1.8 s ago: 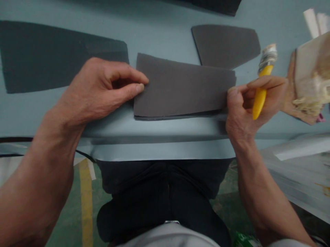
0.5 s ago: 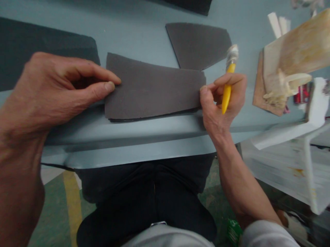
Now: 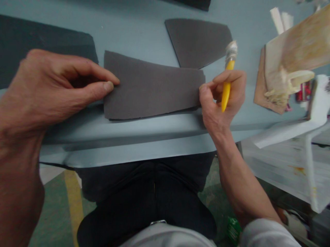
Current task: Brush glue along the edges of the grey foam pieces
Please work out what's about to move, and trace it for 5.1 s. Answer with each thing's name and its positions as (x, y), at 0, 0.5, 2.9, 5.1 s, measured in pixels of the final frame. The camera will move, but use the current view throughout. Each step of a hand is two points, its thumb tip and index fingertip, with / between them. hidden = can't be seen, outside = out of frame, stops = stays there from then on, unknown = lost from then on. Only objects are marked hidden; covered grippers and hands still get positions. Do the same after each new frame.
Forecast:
yellow-handled glue brush: (228, 74) (227, 75) (222, 74) (217, 75)
right hand: (198, 85)/(210, 86) (198, 84)/(211, 87) (196, 89)/(200, 83) (194, 96)/(191, 90)

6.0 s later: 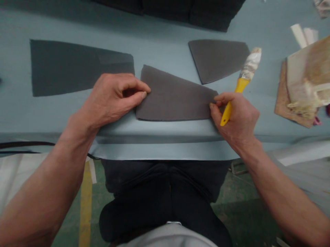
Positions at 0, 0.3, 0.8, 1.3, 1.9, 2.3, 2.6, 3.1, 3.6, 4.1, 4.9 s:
yellow-handled glue brush: (241, 85) (242, 85) (242, 86) (242, 86) (242, 86) (241, 89) (240, 87) (228, 91) (232, 88) (196, 88) (204, 95)
left hand: (147, 95)/(151, 94) (146, 94)/(150, 92) (146, 95)/(150, 94) (146, 98)/(150, 97) (149, 100)/(151, 94) (148, 100)/(149, 95) (148, 98)/(147, 94) (179, 106)/(180, 94) (176, 105)/(180, 92) (175, 105)/(180, 90) (174, 104)/(173, 83)
right hand: (212, 105)/(213, 100) (213, 106)/(213, 101) (214, 105)/(214, 101) (214, 106)/(214, 101) (213, 105)/(214, 100) (213, 103)/(214, 99) (212, 100)/(212, 98) (212, 99)/(206, 99) (210, 96)/(204, 97) (184, 100)/(177, 92) (191, 104)/(187, 99)

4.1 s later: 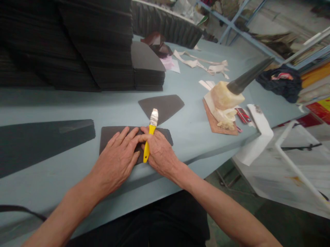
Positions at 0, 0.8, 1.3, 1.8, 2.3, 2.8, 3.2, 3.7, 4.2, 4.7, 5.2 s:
yellow-handled glue brush: (151, 134) (160, 137) (159, 135) (159, 135) (159, 135) (160, 136) (150, 132) (153, 133) (158, 133) (161, 132) (163, 138)
left hand: (137, 151)/(141, 137) (139, 149)/(135, 131) (140, 150)/(130, 129) (139, 149)/(123, 126) (142, 150)/(129, 127) (144, 147)/(140, 129) (141, 144)/(139, 128) (140, 143)/(138, 127) (139, 143)/(127, 124) (137, 142)/(124, 122) (152, 173)/(144, 147)
right hand: (145, 145)/(138, 140) (152, 147)/(148, 143) (151, 146)/(147, 142) (151, 146)/(146, 141) (151, 147)/(147, 142) (152, 147)/(148, 142) (150, 146)/(138, 141) (149, 145)/(141, 139) (151, 146)/(146, 139) (152, 145)/(149, 136) (155, 151)/(149, 145)

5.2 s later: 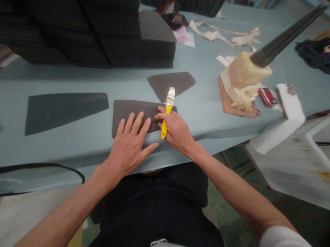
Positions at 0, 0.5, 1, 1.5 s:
left hand: (156, 143)/(150, 120) (148, 147)/(142, 124) (147, 151)/(141, 124) (146, 150)/(141, 125)
right hand: (160, 124)/(154, 118) (160, 124)/(155, 119) (159, 124)/(155, 118) (146, 128)/(149, 117)

